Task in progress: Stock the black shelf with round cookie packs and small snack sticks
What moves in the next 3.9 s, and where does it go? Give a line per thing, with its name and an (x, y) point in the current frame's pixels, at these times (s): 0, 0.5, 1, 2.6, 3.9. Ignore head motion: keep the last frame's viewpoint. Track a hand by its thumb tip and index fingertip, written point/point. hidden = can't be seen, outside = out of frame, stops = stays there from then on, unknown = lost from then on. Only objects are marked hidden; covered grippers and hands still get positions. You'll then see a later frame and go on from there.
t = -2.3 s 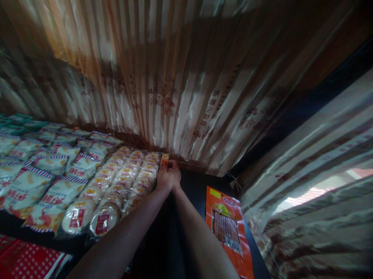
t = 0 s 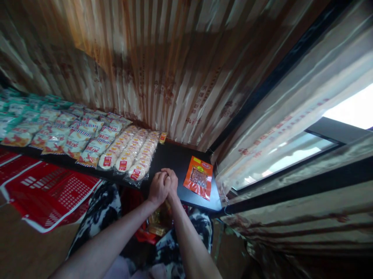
left hand: (167, 177)/(168, 174) (162, 205)/(164, 196) (153, 217)/(157, 217) (145, 212)/(148, 209) (143, 211)/(146, 204)
right hand: (166, 176)/(162, 172) (162, 198)/(156, 192) (155, 217)/(152, 213) unknown

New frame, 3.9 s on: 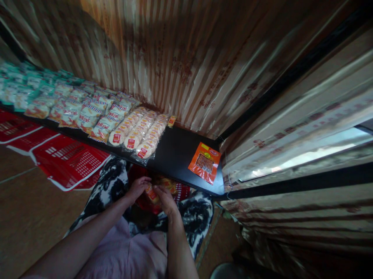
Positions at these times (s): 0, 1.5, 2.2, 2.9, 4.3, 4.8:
small yellow-orange snack stick pack: (152, 194) (156, 188) (156, 186) (156, 189) (151, 188) (152, 187)
left hand: (148, 186)/(151, 180) (154, 182)/(153, 181) (158, 186)/(156, 181) (156, 186)/(156, 178) (150, 188)/(153, 183) (149, 188)/(152, 183)
right hand: (155, 187)/(154, 188) (160, 186)/(162, 185) (161, 186)/(162, 183) stops

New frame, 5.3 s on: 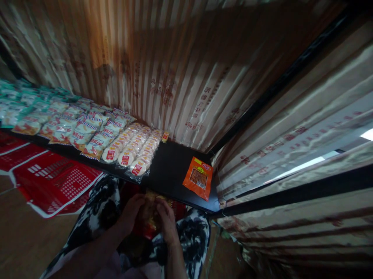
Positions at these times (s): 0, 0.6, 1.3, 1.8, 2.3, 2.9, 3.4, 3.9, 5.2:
small yellow-orange snack stick pack: (150, 206) (153, 202) (156, 200) (160, 193) (163, 183) (164, 175) (165, 167) (166, 157) (166, 142)
left hand: (146, 201)/(148, 199) (153, 201)/(151, 202) (149, 202)/(152, 198) (152, 200)/(156, 195) (153, 189)/(158, 185) (158, 182)/(162, 178) (162, 174)/(165, 170) (164, 165)/(164, 161) (168, 151)/(169, 147)

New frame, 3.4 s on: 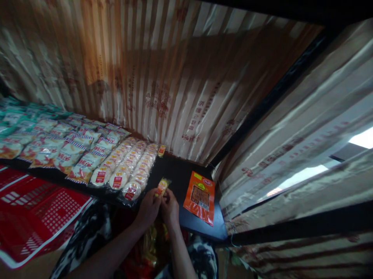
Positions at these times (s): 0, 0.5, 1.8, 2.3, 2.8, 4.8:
small yellow-orange snack stick pack: (161, 188) (163, 177) (162, 159) (162, 156) stops
left hand: (158, 197)/(161, 191) (160, 186)/(160, 180) (165, 168)/(166, 163) (165, 164)/(165, 160) unknown
right hand: (161, 196)/(162, 189) (163, 186)/(162, 180) (164, 166)/(163, 162) (163, 163)/(163, 159) (164, 161)/(164, 157) (164, 164)/(164, 158)

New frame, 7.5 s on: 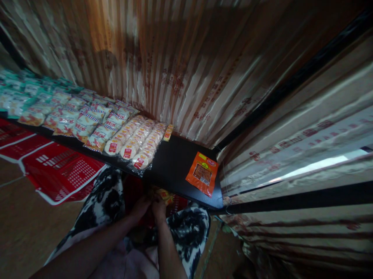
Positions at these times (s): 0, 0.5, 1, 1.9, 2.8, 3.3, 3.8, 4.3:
left hand: (151, 200)/(153, 198) (151, 198)/(151, 198) (149, 195)/(148, 194) (149, 198)/(151, 196) (145, 194)/(151, 194) stops
right hand: (155, 202)/(151, 194) (156, 202)/(151, 197) (158, 199)/(153, 196) (161, 199)/(158, 190) (159, 200)/(157, 192) (158, 199)/(155, 197) stops

